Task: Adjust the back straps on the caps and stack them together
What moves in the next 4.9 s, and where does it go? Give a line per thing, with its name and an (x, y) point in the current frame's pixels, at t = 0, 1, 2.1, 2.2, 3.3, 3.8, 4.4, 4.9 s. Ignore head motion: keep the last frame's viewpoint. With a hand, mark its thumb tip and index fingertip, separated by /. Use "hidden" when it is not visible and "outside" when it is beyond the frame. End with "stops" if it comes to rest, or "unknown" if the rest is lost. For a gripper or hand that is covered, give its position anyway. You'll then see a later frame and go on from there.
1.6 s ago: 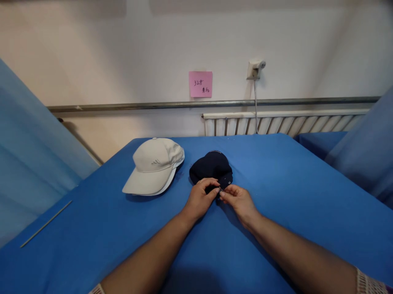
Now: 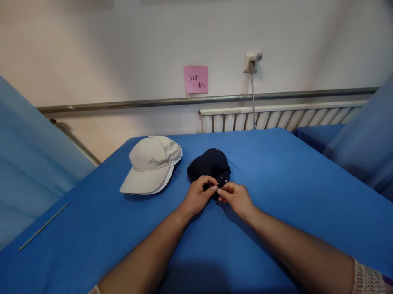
left hand: (216, 187)/(217, 186) (219, 191)/(222, 192) (221, 191)/(222, 191) (221, 192)/(222, 191) (218, 188)/(214, 182) (209, 182)/(205, 174) (217, 190)/(216, 178) (207, 182)/(210, 180)
right hand: (214, 190)/(220, 194) (220, 182)/(221, 192) (222, 181)/(222, 190) (221, 182)/(222, 191) (215, 193)/(216, 197) (225, 183)/(225, 170) (222, 182)/(217, 180) (219, 188)/(217, 181)

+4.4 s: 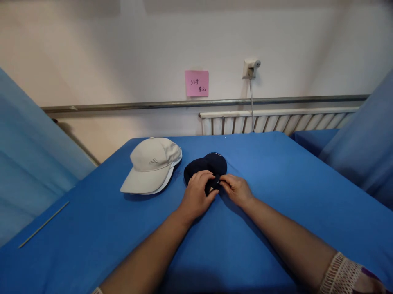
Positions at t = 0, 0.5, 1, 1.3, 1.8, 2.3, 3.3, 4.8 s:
dark navy baseball cap: (206, 167) (204, 170) (205, 170) (205, 171) (205, 171) (210, 160) (210, 164) (209, 163)
left hand: (216, 190)/(215, 178) (207, 183)/(210, 181) (209, 184)/(211, 182) (215, 192)/(216, 184) (215, 191)/(217, 188) (215, 175)/(220, 174) (213, 178)/(215, 178) (215, 179)/(212, 183)
right hand: (222, 183)/(216, 181) (219, 189)/(216, 182) (220, 188)/(219, 186) (219, 189)/(220, 190) (220, 189)/(221, 192) (226, 177)/(225, 179) (222, 184)/(218, 185) (223, 185)/(218, 187)

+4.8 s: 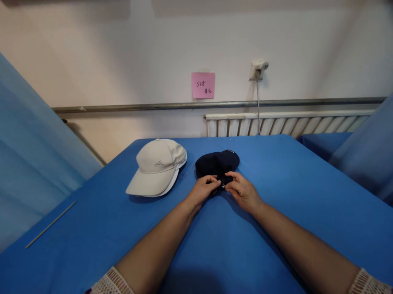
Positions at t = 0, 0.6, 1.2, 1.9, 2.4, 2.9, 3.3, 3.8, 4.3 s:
left hand: (221, 182)/(219, 187) (218, 186)/(215, 190) (221, 184)/(217, 188) (220, 187)/(215, 190) (219, 184)/(216, 188) (222, 185)/(218, 190) (220, 184)/(218, 187) (223, 183)/(223, 184) (224, 187)/(228, 188)

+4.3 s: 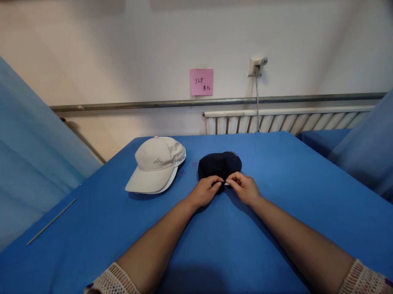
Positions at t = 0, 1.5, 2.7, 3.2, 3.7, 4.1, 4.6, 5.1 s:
left hand: (222, 184)/(226, 185) (220, 179)/(218, 179) (219, 181)/(218, 177) (220, 181)/(217, 175) (221, 185)/(223, 178) (216, 187)/(220, 186) (213, 189)/(215, 187) (212, 194)/(214, 192)
right hand: (228, 180)/(227, 182) (231, 181)/(230, 183) (231, 181)/(229, 181) (234, 182)/(229, 176) (229, 188)/(231, 189) (236, 183)/(236, 183) (243, 184)/(236, 178) (236, 187)/(233, 186)

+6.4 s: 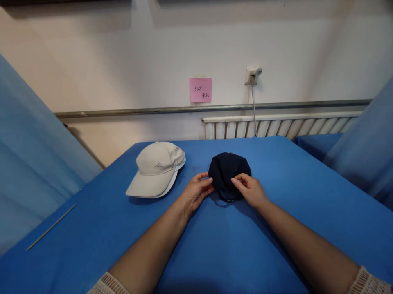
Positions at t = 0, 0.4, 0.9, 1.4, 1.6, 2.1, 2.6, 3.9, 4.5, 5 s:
dark navy baseball cap: (228, 175) (228, 176) (226, 183) (227, 183) (226, 183) (226, 182) (228, 183) (224, 183) (222, 186) (220, 186)
left hand: (214, 180)/(210, 175) (214, 184)/(212, 180) (209, 180)/(209, 172) (214, 180)/(216, 175) (221, 185)/(222, 175) (217, 180)/(219, 178) (223, 181)/(222, 181) (208, 175)/(212, 172) (211, 181)/(214, 175) (204, 175)/(206, 174)
right hand: (233, 180)/(235, 185) (243, 172)/(248, 179) (235, 178)/(240, 185) (237, 177)/(238, 182) (232, 183)/(230, 180) (232, 183)/(231, 184) (230, 187)/(229, 188) (242, 175)/(243, 176) (240, 179)/(241, 179) (238, 182)/(239, 182)

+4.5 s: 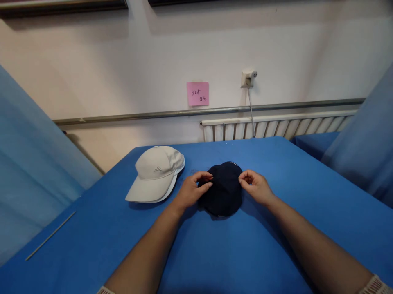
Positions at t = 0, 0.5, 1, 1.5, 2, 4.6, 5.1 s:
dark navy baseball cap: (222, 189) (219, 189) (216, 188) (218, 190) (218, 189) hidden (275, 142)
left hand: (211, 184)/(213, 177) (203, 178)/(206, 177) (195, 174)/(197, 174) (188, 175)/(191, 171) (190, 180)/(190, 176) (203, 185)/(206, 183) (196, 180)/(198, 173)
right hand: (240, 180)/(240, 181) (237, 183)/(238, 184) (244, 174)/(244, 174) (246, 178)/(252, 183) (247, 178)/(251, 183) unknown

